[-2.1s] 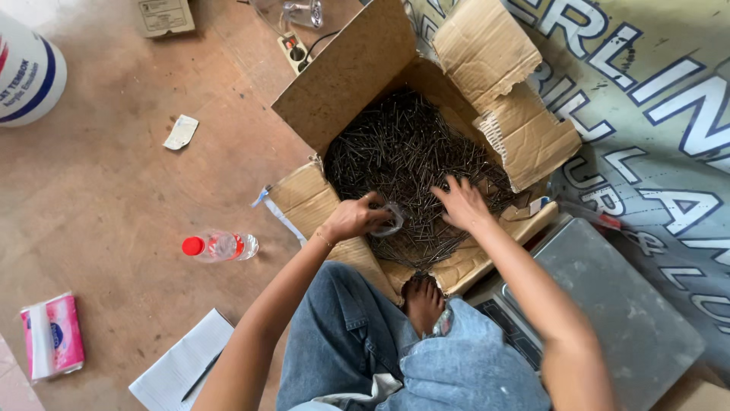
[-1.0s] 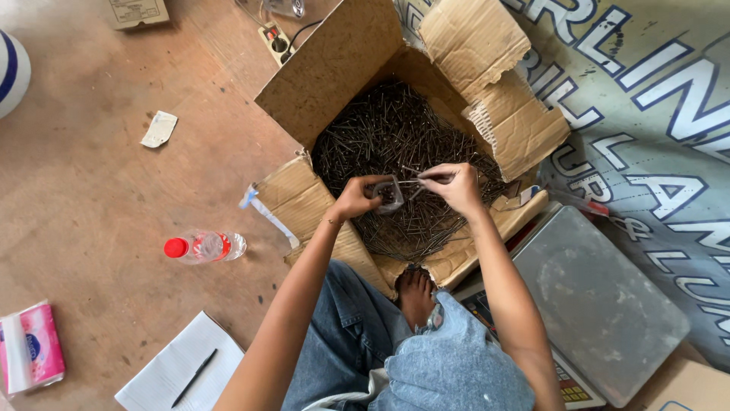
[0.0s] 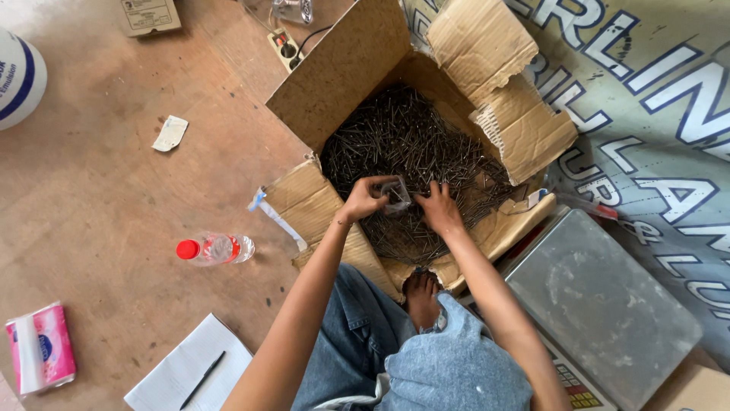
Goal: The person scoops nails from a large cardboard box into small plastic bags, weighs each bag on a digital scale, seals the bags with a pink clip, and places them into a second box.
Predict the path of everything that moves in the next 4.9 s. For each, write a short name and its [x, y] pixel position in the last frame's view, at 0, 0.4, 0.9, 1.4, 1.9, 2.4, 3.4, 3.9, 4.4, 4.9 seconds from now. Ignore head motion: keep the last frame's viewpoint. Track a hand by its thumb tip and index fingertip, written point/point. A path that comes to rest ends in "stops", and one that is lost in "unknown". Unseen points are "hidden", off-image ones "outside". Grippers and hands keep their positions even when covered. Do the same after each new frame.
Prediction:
small clear plastic bag: [396, 195] [394, 194] [395, 198] [395, 194] [394, 196] [398, 198] [393, 196] [393, 201] [399, 206] [445, 236]
small bunch of nails: hidden [433, 189] [398, 184] hidden hidden hidden hidden hidden hidden hidden
small bunch of nails: hidden hidden hidden hidden [438, 208] [410, 186] hidden hidden hidden hidden
left hand: [385, 198]/[396, 177] [393, 189]/[397, 175] [382, 195]/[398, 176] [382, 195]/[399, 176] [382, 195]/[399, 175] [383, 196]/[398, 176] [383, 196]/[397, 175] [380, 202]/[393, 182] [385, 208]/[398, 193] [439, 241]/[465, 227]
right hand: [428, 217]/[420, 198] [440, 195]/[437, 184] [406, 188]/[401, 182] [427, 217]/[426, 192] [438, 215]/[439, 205] [420, 195]/[421, 182] [407, 196]/[415, 192] [409, 183]/[415, 195] [411, 212]/[418, 217] [474, 243]/[479, 251]

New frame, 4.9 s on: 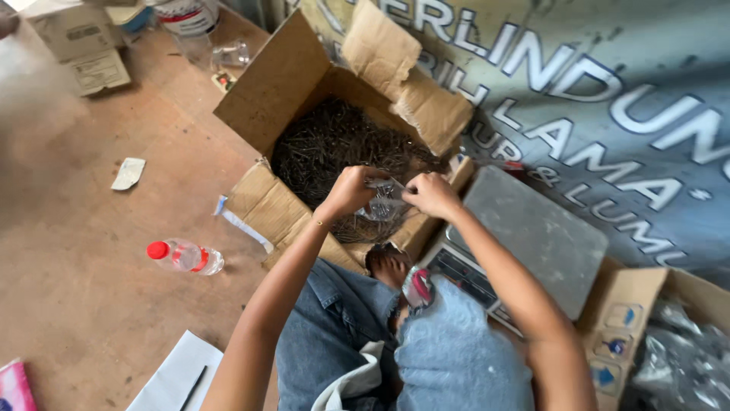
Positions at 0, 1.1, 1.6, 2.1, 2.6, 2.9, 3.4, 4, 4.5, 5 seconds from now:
small clear plastic bag: [384, 201] [529, 220] [523, 222] [529, 222] [537, 222] stops
small bunch of nails: hidden hidden hidden hidden hidden hidden hidden [364, 180] [424, 174] [561, 189]
left hand: [371, 189]/[390, 176] [536, 206]/[554, 202] [530, 206]/[545, 200] [549, 208]/[561, 191] [462, 192]/[470, 159] [339, 208]/[330, 166] [350, 217]/[337, 171] [350, 218]/[340, 174] [358, 196]/[350, 180] [513, 201]/[515, 188]
right hand: [403, 193]/[410, 201] [575, 222]/[577, 234] [554, 222]/[559, 229] [556, 215]/[566, 217] [487, 210]/[492, 206] [385, 210]/[388, 199] [354, 194]/[364, 171] [366, 182]/[362, 176] [434, 177]/[440, 164] [558, 196]/[573, 185]

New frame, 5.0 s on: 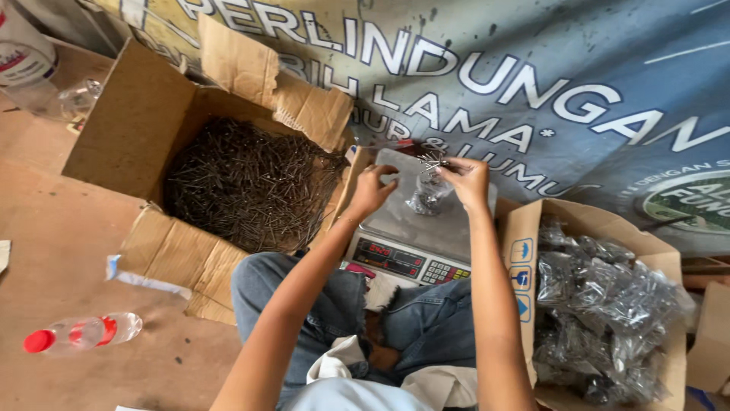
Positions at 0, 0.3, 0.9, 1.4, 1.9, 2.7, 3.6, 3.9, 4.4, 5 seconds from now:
small bunch of nails: [433, 162] [434, 170] [430, 181] hidden hidden hidden hidden hidden hidden hidden
left hand: [399, 183]/[399, 170] [421, 178]/[423, 174] [418, 186]/[420, 172] [417, 183]/[418, 171] [419, 184]/[424, 172] [420, 180]/[414, 166] [415, 174]/[418, 170] [421, 179]/[423, 173] [418, 194]/[406, 183] [419, 191]/[402, 168]
right hand: [433, 169]/[443, 156] [435, 177]/[443, 168] [439, 186]/[435, 180] [444, 174]/[446, 171] [444, 184]/[445, 181] [435, 183]/[443, 182] [442, 187]/[442, 183] [448, 189]/[452, 184] [427, 201]/[437, 191] [431, 192]/[444, 183]

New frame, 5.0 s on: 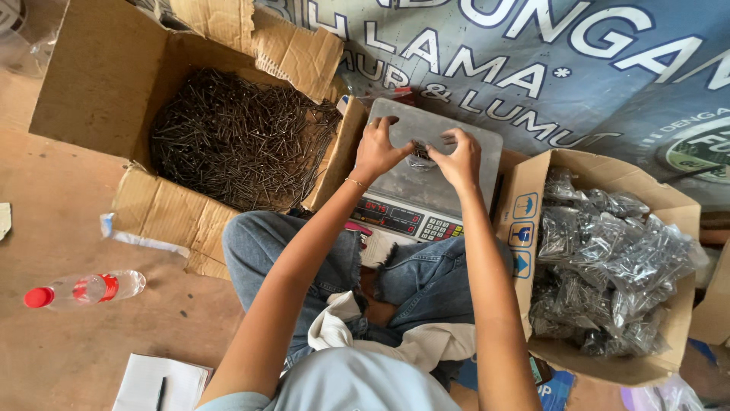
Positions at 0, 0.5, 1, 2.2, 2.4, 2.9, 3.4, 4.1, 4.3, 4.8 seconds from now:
small clear plastic bag: [421, 156] [421, 156] [421, 156] [421, 156] [421, 156] [421, 156] [429, 158] [432, 159] [434, 160] [446, 164]
left hand: [414, 147]/[395, 121] [276, 176]/[235, 148] [260, 170]/[223, 145] [404, 176]/[413, 143] [410, 174]/[415, 138] [408, 168]/[399, 128] [420, 143]/[416, 138] [425, 140]/[425, 124] [419, 140]/[428, 112] [427, 140]/[435, 132]
right hand: [427, 148]/[442, 137] [297, 161]/[293, 153] [292, 188]/[291, 187] [425, 149]/[430, 140] [428, 156]/[433, 136] [435, 157]/[444, 144] [442, 156]/[444, 151] [473, 149]/[480, 137] [469, 150]/[473, 141] [476, 150]/[466, 150]

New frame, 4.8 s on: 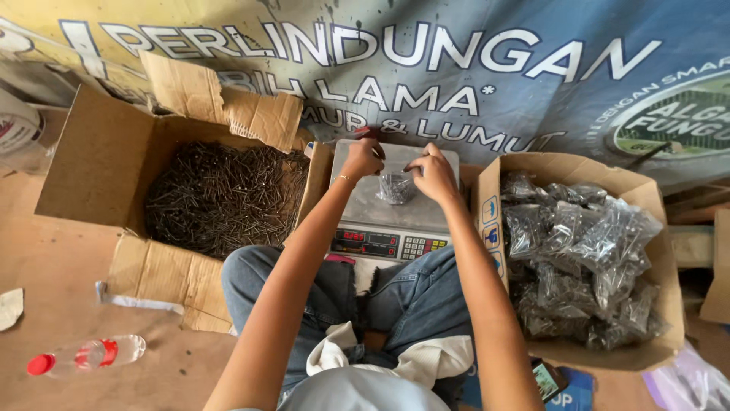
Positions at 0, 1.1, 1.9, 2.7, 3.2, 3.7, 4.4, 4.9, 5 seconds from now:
small clear plastic bag: [396, 185] [386, 185] [384, 186] stops
left hand: [377, 168]/[383, 160] [373, 174]/[368, 171] [373, 171]/[372, 165] [370, 178]/[368, 170] [372, 172]/[370, 168] [366, 173]/[368, 170] [372, 185]/[371, 179] [372, 173]/[369, 167] [373, 177]/[372, 172]
right hand: [415, 167]/[407, 169] [411, 177]/[414, 176] [403, 176]/[408, 172] [400, 173]/[400, 173] [399, 176]/[399, 175] [394, 180]/[396, 179] [394, 189]/[396, 179] [395, 177]/[397, 176] [395, 177]/[398, 177]

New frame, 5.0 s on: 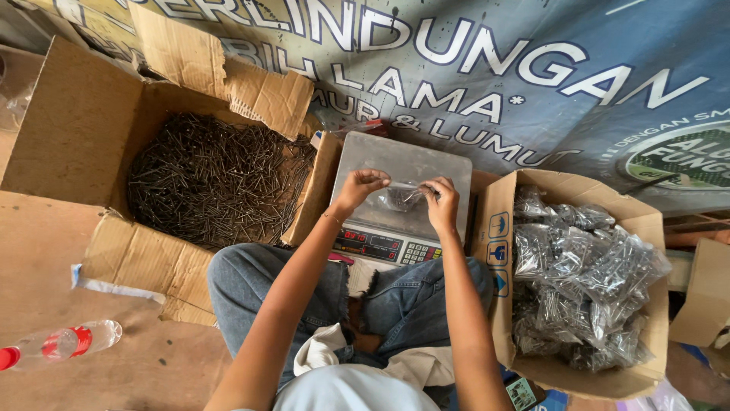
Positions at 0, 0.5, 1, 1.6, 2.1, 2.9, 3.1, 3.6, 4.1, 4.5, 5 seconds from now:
pink stapler: [341, 259] [341, 259] [361, 251] [388, 239] [424, 211] [410, 181] [406, 179] [401, 177] [401, 176] [410, 174] [439, 177]
left hand: [392, 181]/[390, 175] [396, 185]/[393, 182] [393, 181]/[389, 180] [392, 182]/[388, 181] [391, 186]/[387, 184] [390, 185]/[388, 183] [390, 185]/[388, 183] [389, 183]/[382, 175] [396, 199]/[392, 181] [389, 182]/[389, 177] [406, 190]/[405, 178]
right hand: [417, 185]/[419, 185] [423, 188]/[427, 190] [332, 279]/[335, 258] [382, 244]/[391, 218] [430, 212]/[427, 194] [407, 178]/[427, 165] [404, 176]/[424, 162] [403, 155]/[410, 161] [411, 153]/[408, 162] [411, 154]/[418, 155] [440, 157]/[448, 158]

